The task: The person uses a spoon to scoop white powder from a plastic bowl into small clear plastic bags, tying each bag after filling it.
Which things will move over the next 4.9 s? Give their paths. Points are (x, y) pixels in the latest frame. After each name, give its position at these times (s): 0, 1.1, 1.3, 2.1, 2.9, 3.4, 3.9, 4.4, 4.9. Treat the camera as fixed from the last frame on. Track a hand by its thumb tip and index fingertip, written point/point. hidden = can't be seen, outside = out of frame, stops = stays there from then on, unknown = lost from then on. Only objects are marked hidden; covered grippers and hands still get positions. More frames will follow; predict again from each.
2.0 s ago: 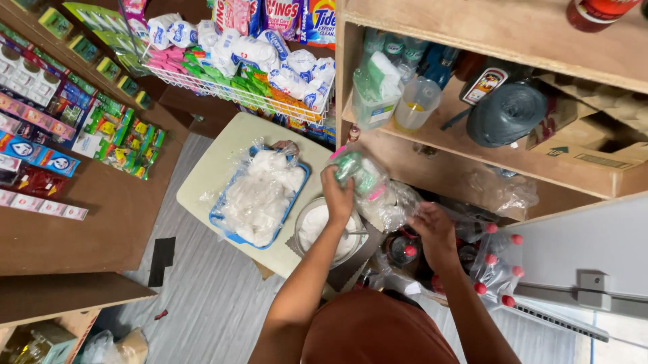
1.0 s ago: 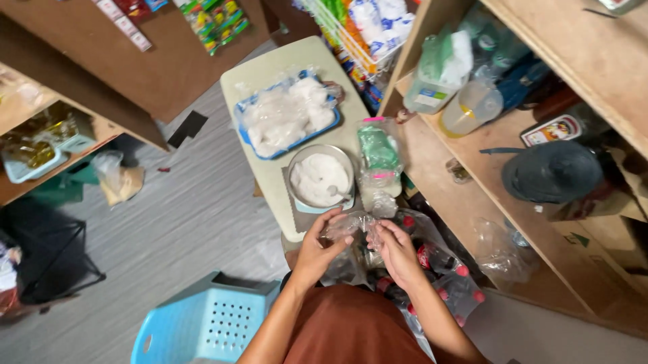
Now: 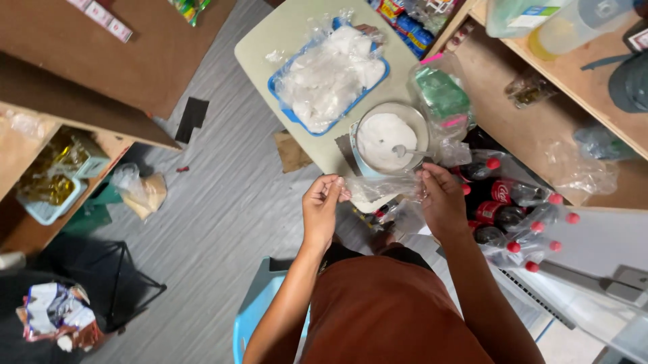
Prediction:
small clear plastic bag: (383, 190) (366, 179) (356, 171) (351, 159) (363, 159) (359, 148) stops
left hand: (341, 182)/(346, 180) (356, 166)/(361, 163) (351, 157)/(358, 156) (349, 161)/(341, 147) (354, 169)/(357, 160) (357, 158)/(351, 137) (349, 153)/(344, 135) (332, 140)/(337, 133) (345, 147)/(341, 131)
right hand: (428, 176)/(426, 167) (373, 170)/(370, 167) (362, 168)/(360, 163) (360, 163)/(357, 159) (370, 162)/(374, 155) (374, 160)/(380, 145) (401, 137)/(400, 132) (390, 144)/(389, 139) (399, 137)/(394, 134)

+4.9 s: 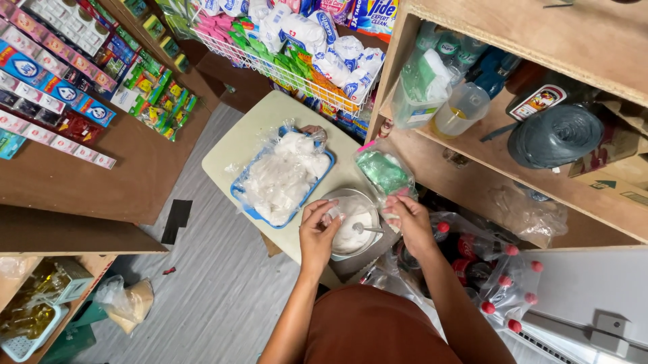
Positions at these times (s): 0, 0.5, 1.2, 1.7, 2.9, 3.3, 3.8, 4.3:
small clear plastic bag: (354, 210) (356, 212) (350, 218) stops
left hand: (342, 217)/(336, 202) (344, 228)/(344, 216) (342, 217)/(330, 213) (355, 225)/(341, 211) (340, 221)/(335, 223) (346, 224)/(334, 219) (338, 225)/(330, 213) (334, 218)/(333, 217)
right hand: (392, 199)/(387, 195) (387, 201)/(381, 197) (366, 223)/(365, 214) (357, 220)/(359, 211) (356, 222)/(357, 214) (363, 215)/(364, 210) (361, 216)/(363, 216) (363, 215)/(360, 214)

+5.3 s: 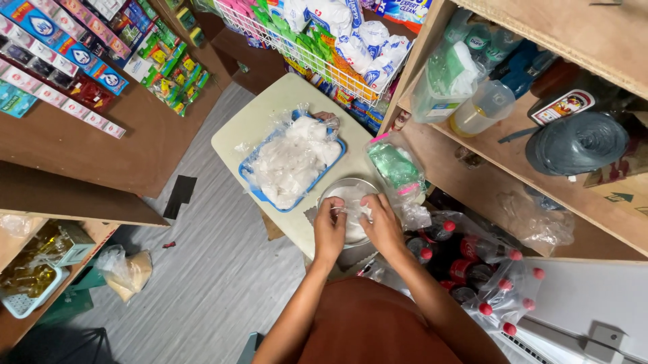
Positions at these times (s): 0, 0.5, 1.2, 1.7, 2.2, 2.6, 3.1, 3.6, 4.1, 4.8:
small clear plastic bag: (352, 208) (351, 207) (343, 205) (339, 199) (341, 201) (336, 200) (330, 198) stops
left hand: (344, 213)/(342, 204) (350, 215)/(347, 198) (331, 193)/(337, 187) (334, 194)/(332, 185) (324, 191)/(338, 184) (311, 191)/(323, 180) (303, 191)/(316, 181) (311, 193)/(322, 180) (306, 193)/(315, 181) (313, 190)/(321, 181)
right hand: (364, 215)/(366, 202) (363, 215)/(361, 204) (355, 220)/(356, 193) (356, 222)/(350, 212) (346, 223)/(345, 211) (346, 227)/(342, 218) (343, 229)/(340, 213) (343, 207)/(348, 197) (347, 211)/(348, 205) (337, 225)/(336, 207)

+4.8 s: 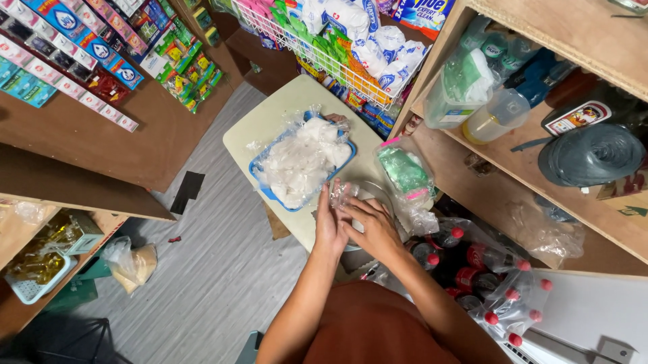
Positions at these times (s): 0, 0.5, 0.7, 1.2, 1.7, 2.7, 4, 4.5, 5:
small clear plastic bag: (341, 195) (321, 197) (315, 200) (307, 204) (309, 205) (345, 203) (309, 204) (319, 201) (340, 201)
metal spoon: hidden (379, 220) (379, 219) (362, 218) (363, 219) (360, 205) (372, 216) (374, 206) (353, 202)
left hand: (323, 188)/(330, 180) (303, 188)/(309, 181) (296, 193)/(302, 186) (287, 198)/(293, 191) (288, 200)/(296, 194) (339, 192)/(345, 188) (299, 197)/(296, 189) (308, 195)/(307, 189) (329, 191)/(331, 184)
right hand: (345, 224)/(345, 207) (390, 218)/(400, 208) (385, 220)/(395, 211) (362, 220)/(364, 214) (368, 211)/(366, 216) (373, 210)/(371, 205) (375, 209)/(375, 209) (395, 200)/(389, 202) (363, 207)/(361, 202)

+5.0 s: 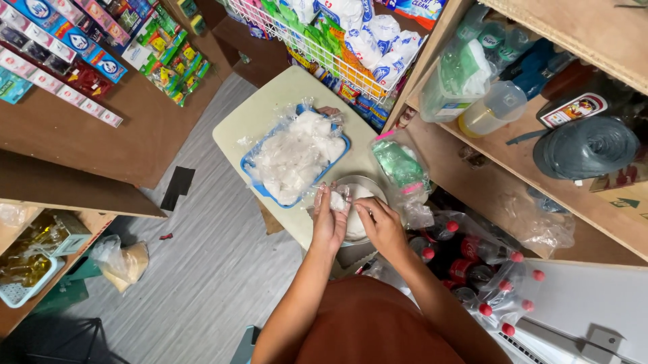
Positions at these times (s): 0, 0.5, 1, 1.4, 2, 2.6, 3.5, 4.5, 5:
small clear plastic bag: (337, 199) (317, 198) (305, 203) (315, 201) (343, 199) (328, 198) (325, 198) (338, 196) (335, 197)
metal spoon: (351, 201) (366, 195) (352, 211) (361, 208) (363, 199) (368, 193) (356, 212) (372, 194) (366, 212)
left hand: (326, 190)/(327, 182) (305, 191)/(304, 184) (293, 196)/(292, 188) (301, 195)/(301, 185) (330, 190)/(332, 182) (317, 190)/(318, 182) (313, 191)/(314, 183) (327, 186)/(330, 181) (322, 189)/(326, 183)
right hand: (361, 207)/(359, 201) (394, 196)/(388, 195) (361, 204)/(358, 207) (382, 202)/(376, 204) (382, 196)/(377, 195) (398, 197)/(393, 196) (374, 204)/(369, 207) (392, 198)/(390, 195) (374, 207)/(379, 201)

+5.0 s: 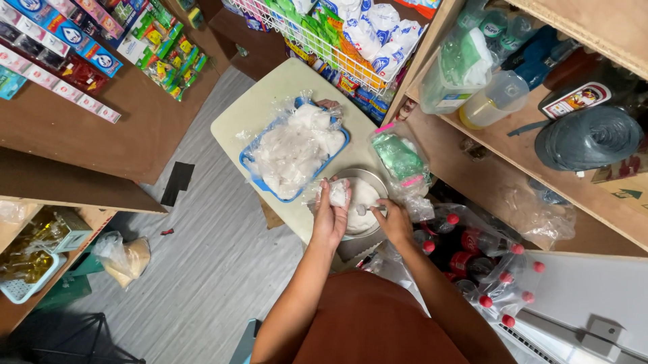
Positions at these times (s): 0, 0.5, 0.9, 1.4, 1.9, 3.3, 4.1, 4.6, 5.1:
small clear plastic bag: (337, 193) (349, 195) (349, 198) (349, 197) (351, 199) (342, 199) (322, 198) stops
left hand: (324, 185)/(328, 179) (335, 187)/(339, 180) (336, 189)/(340, 182) (335, 186)/(347, 183) (336, 190)/(339, 184) (327, 190)/(335, 184) (305, 189)/(316, 184) stops
right hand: (376, 203)/(382, 197) (364, 193)/(365, 195) (358, 193)/(359, 193) (360, 204)/(363, 197) (364, 199)/(370, 182) (360, 206)/(360, 207) (381, 216)/(389, 208) (365, 204)/(363, 204) (403, 196)/(397, 196)

